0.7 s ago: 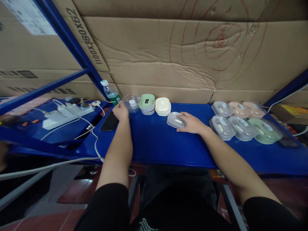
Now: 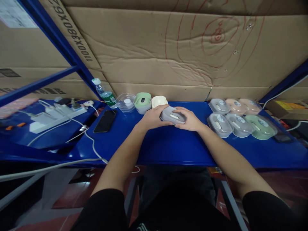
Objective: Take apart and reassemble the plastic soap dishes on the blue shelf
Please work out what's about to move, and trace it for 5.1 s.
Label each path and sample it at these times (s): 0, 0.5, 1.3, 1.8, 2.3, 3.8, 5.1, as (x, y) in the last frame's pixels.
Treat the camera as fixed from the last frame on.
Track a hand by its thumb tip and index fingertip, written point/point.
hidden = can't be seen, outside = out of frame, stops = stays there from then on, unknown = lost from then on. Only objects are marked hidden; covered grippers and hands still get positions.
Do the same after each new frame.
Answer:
grey soap dish base: (173, 116) (174, 114) (179, 108) (139, 95) (142, 97) (136, 96) (140, 97)
cream soap dish insert: (175, 117) (174, 127) (174, 127) (174, 126) (171, 119) (157, 102) (158, 101)
clear plastic lid: (220, 123) (220, 123) (220, 123) (220, 123) (220, 123) hidden (179, 117)
left hand: (172, 124)/(170, 106) (170, 128)/(170, 103) (173, 122)/(171, 109) (146, 102)/(138, 98) (149, 105)/(134, 93) (159, 105)/(150, 92) (180, 128)/(180, 111)
right hand: (175, 127)/(172, 112) (175, 124)/(174, 109) (190, 100)/(189, 101) (185, 135)/(179, 124) (178, 125)/(178, 126) (188, 111)/(191, 102) (178, 127)/(178, 109)

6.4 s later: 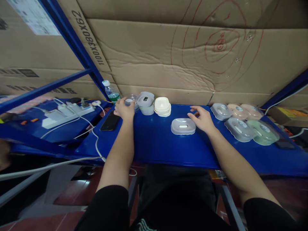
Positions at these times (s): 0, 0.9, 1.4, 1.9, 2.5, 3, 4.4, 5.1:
grey soap dish base: (183, 126) (182, 121) (183, 116) (193, 114) (185, 108) (145, 96) stops
cream soap dish insert: (183, 126) (180, 121) (184, 128) (184, 128) (184, 128) (184, 127) (176, 101) (163, 105)
left hand: (134, 102)/(127, 99) (181, 132)/(182, 117) (179, 126)/(180, 115) (178, 120)/(184, 114) (177, 121)/(173, 115) (147, 101)/(142, 98) (176, 115)/(172, 107) (162, 110)/(160, 106)
right hand: (188, 114)/(189, 108) (182, 130)/(182, 110) (184, 121)/(188, 105) (208, 102)/(197, 114) (200, 102)/(196, 111) (185, 124)/(184, 119) (183, 117)/(184, 107) (180, 121)/(179, 109)

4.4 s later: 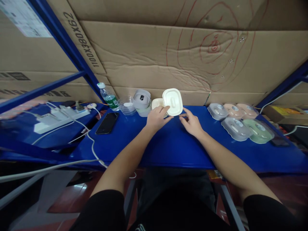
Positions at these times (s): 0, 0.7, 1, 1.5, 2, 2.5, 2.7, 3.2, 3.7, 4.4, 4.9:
cream soap dish insert: (173, 102) (160, 106) (159, 105) stops
clear plastic lid: (218, 110) (218, 110) (218, 110) (203, 108) (182, 116) (179, 120) (180, 114) (140, 91) (126, 99) (128, 103) (128, 103)
grey soap dish base: (218, 113) (218, 113) (218, 113) (202, 111) (182, 118) (180, 128) (180, 128) (180, 128) (180, 128) (178, 127) (178, 120)
cream soap dish insert: hidden hidden hidden hidden hidden hidden (180, 129) (180, 129) (180, 129) (180, 127) (179, 121)
left hand: (173, 116)/(169, 108) (159, 111)/(157, 107) (155, 109)/(155, 105) (159, 111)/(154, 106) (167, 118)/(167, 108) (169, 124)/(171, 114) (170, 120)/(172, 112) (127, 97)/(130, 93) (117, 100)/(121, 103) (147, 102)/(145, 99) (176, 129)/(176, 112)
right hand: (180, 118)/(181, 107) (177, 122)/(176, 110) (192, 111)/(195, 102) (197, 113)/(204, 105) (184, 124)/(181, 114) (182, 126)/(179, 115) (187, 113)/(184, 109) (183, 117)/(182, 105) (181, 119)/(180, 111) (182, 139)/(175, 120) (180, 128)/(177, 113)

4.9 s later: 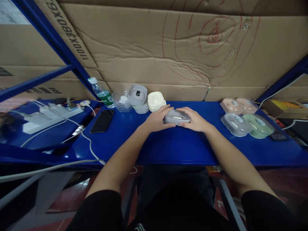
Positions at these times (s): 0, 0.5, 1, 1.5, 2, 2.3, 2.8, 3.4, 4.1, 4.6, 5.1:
grey soap dish base: (177, 117) (177, 117) (177, 109) (176, 99) (136, 87) (140, 92) stops
cream soap dish insert: (177, 118) (177, 126) (177, 126) (177, 126) (174, 124) (176, 124) (173, 107) (153, 98) stops
clear plastic lid: (236, 123) (236, 123) (236, 123) (236, 123) (236, 123) (236, 123) (236, 123) (236, 123) (204, 122) (179, 121) (185, 119)
grey soap dish base: (236, 126) (236, 126) (236, 126) (236, 126) (236, 126) (236, 126) (236, 126) (236, 126) (203, 125) (179, 123) (186, 122)
left hand: (175, 126)/(174, 108) (172, 130)/(172, 107) (170, 114)/(166, 111) (170, 114)/(165, 107) (140, 97)/(130, 90) (145, 99)/(132, 88) (141, 96)/(131, 89) (138, 97)/(129, 90) (144, 97)/(133, 89) (162, 107)/(155, 95) (176, 124)/(176, 111)
right hand: (178, 125)/(175, 110) (178, 124)/(176, 108) (186, 109)/(186, 104) (193, 101)/(193, 95) (178, 138)/(174, 119) (187, 134)/(180, 122) (180, 114)/(180, 114) (156, 105)/(154, 101) (211, 116)/(220, 109) (177, 132)/(174, 116) (187, 129)/(185, 111)

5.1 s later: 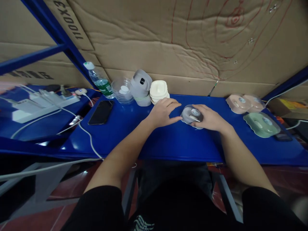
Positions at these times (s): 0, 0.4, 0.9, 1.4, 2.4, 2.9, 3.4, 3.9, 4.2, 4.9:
clear plastic lid: (192, 114) (188, 114) (193, 112) (107, 74) (121, 86) stops
grey soap dish base: (192, 117) (190, 118) (192, 120) (192, 120) (187, 117) (186, 114) (186, 111) (191, 106) (160, 73) (144, 78)
cream soap dish insert: hidden hidden hidden (189, 118) (187, 117) (184, 121) (184, 123) (184, 123) (181, 121) (183, 108)
left hand: (182, 119)/(182, 106) (177, 107)/(177, 103) (183, 125)/(182, 111) (122, 84)/(106, 74) (176, 117)/(175, 98) (180, 126)/(184, 101) (180, 125)/(182, 101) (178, 112)/(180, 101) (158, 93)/(151, 80) (149, 91)/(141, 76)
right hand: (192, 124)/(190, 105) (186, 128)/(184, 108) (207, 101)/(204, 98) (201, 104)/(203, 97) (189, 127)/(187, 106) (187, 121)/(187, 104) (186, 118)/(187, 104) (201, 109)/(197, 95) (189, 129)/(185, 108) (190, 118)/(189, 117)

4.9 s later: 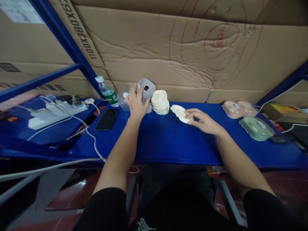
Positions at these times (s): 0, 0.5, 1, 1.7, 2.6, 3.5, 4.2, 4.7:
cream soap dish insert: (180, 114) (160, 95) stops
clear plastic lid: (233, 108) (233, 108) (233, 108) (200, 109) (136, 91) hidden (129, 94) (129, 94)
pink soap dish base: (233, 110) (233, 110) (233, 110) (199, 112) (182, 123) (181, 122) (182, 120) (178, 111)
left hand: (150, 99)/(143, 86) (151, 98)/(141, 85) (150, 98)/(139, 86) (167, 107)/(164, 98) (128, 93)/(131, 93) unknown
right hand: (188, 123)/(187, 121) (163, 101)/(160, 100) (182, 103)/(185, 93) (195, 120)/(199, 109) (194, 111)/(195, 99) (183, 132)/(181, 113) (181, 130)/(182, 112) (184, 125)/(188, 103)

